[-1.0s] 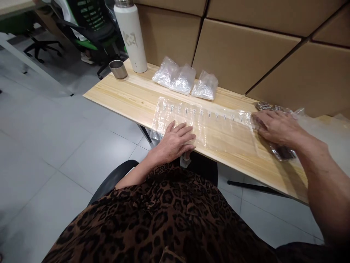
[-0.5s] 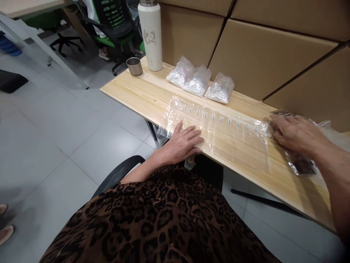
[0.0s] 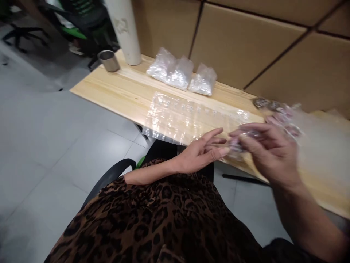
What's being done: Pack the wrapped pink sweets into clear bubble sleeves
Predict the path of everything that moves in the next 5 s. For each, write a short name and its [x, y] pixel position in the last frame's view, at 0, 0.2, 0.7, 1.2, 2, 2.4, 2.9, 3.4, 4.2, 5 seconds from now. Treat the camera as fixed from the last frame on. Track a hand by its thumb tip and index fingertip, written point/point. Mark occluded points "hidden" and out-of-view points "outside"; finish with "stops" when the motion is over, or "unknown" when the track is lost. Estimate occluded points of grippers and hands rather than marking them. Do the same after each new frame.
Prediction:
pink sweet in clear wrapper: [238, 142] [233, 156] [223, 145] [224, 140] [213, 141] [210, 135] [207, 133] [203, 137] [204, 138] [219, 131]
pink sweet in clear wrapper: hidden [296, 134] [291, 136] [268, 135] [215, 133] [210, 131] [205, 131] [201, 134] [203, 135] [219, 129]
left hand: [230, 152]/[230, 129] [240, 152]/[240, 145] [226, 142]/[225, 141] [224, 136]/[228, 131] [217, 142]/[218, 131] [211, 138]/[214, 126] [197, 127]/[221, 126] [201, 137]/[207, 133] [208, 145]/[206, 136] [162, 111]/[159, 104]
right hand: [238, 139]/[240, 129] [247, 146]/[243, 132] [286, 142]/[290, 141] unknown

